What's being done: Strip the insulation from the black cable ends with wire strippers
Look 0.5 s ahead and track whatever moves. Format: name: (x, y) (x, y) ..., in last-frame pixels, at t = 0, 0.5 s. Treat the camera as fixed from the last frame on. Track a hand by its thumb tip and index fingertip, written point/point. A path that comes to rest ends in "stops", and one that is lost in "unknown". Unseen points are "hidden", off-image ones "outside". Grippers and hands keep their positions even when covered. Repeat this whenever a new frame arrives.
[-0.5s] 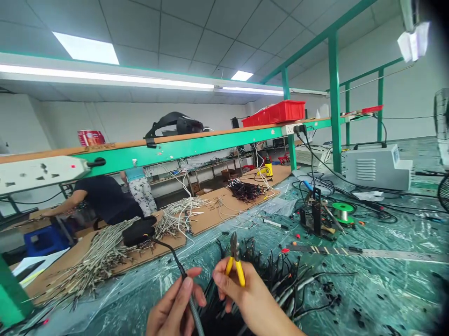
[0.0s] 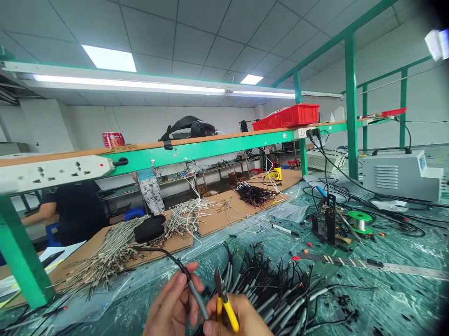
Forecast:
right hand: outside/(210, 325) (204, 324)/(210, 314)

